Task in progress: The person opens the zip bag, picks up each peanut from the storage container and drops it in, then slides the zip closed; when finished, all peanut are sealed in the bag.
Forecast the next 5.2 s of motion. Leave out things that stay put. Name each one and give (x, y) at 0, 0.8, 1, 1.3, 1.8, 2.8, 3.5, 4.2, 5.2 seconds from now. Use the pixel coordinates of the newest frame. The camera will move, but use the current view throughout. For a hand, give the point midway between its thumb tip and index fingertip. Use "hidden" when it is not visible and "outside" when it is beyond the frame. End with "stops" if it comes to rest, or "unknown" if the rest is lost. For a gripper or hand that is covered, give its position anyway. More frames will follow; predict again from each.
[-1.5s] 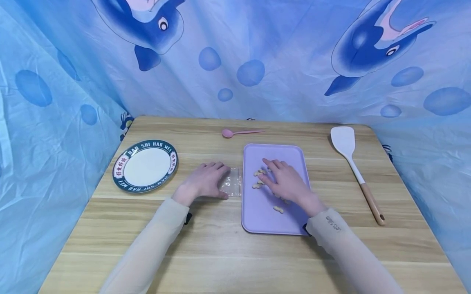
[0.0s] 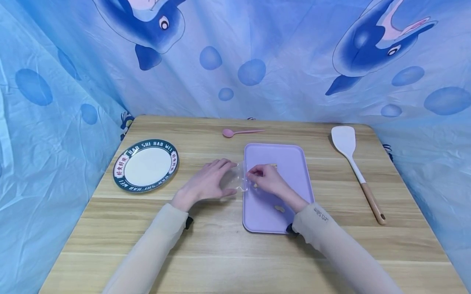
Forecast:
left hand: (232, 179) (235, 181) (237, 181) (239, 177) (239, 178) (235, 179) (236, 180) (236, 183) (220, 183)
right hand: (243, 176) (243, 178) (242, 177) (240, 178) (237, 181) (235, 183) (236, 183) (237, 183) (247, 184)

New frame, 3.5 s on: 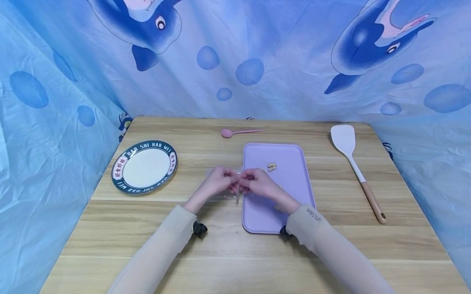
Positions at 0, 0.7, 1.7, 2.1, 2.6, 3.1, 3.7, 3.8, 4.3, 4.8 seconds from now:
clear zip bag: (224, 189) (226, 189) (227, 191) (226, 192) (235, 186) stops
left hand: (235, 181) (235, 184) (219, 184) (222, 178) (238, 184) stops
right hand: (235, 184) (237, 183) (246, 185) (245, 185) (244, 184) (244, 182) stops

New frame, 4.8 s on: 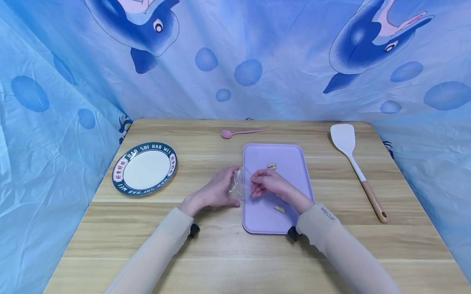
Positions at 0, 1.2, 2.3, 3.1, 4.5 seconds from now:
peanut in shell: hidden hidden (262, 182) (262, 182) (242, 183)
right hand: (247, 182) (245, 185) (264, 171) (261, 184) (242, 187)

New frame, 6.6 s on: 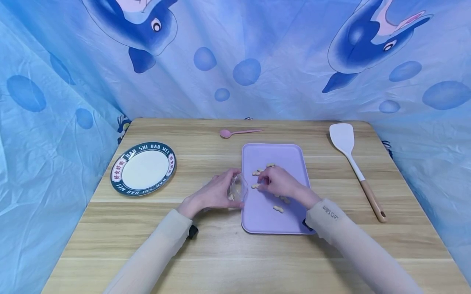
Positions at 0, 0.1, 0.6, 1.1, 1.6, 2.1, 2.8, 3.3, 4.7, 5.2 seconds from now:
peanut in shell: (255, 186) (255, 186) (256, 186) (256, 183) (246, 181) hidden hidden hidden hidden hidden
right hand: (255, 187) (255, 188) (255, 189) (255, 186) (245, 186) (237, 191) (240, 192) (255, 178) (260, 173) (260, 172)

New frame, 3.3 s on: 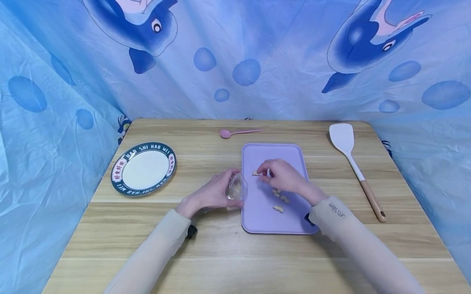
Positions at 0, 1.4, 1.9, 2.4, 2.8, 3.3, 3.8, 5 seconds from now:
peanut in shell: hidden (262, 171) (261, 169) (254, 171) (243, 181) (238, 187) hidden hidden
right hand: (255, 178) (260, 173) (260, 172) (251, 174) (243, 184) (236, 191) (238, 189) (255, 174)

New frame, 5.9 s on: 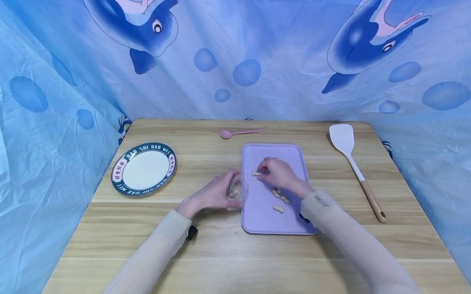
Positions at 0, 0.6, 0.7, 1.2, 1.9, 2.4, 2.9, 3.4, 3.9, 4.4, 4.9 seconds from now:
peanut in shell: (256, 174) (256, 174) (255, 173) (246, 178) (237, 187) hidden hidden hidden hidden hidden hidden
right hand: (254, 176) (253, 175) (252, 175) (242, 181) (234, 190) (236, 187) (247, 181) (263, 178) (276, 186) (276, 191) (277, 193)

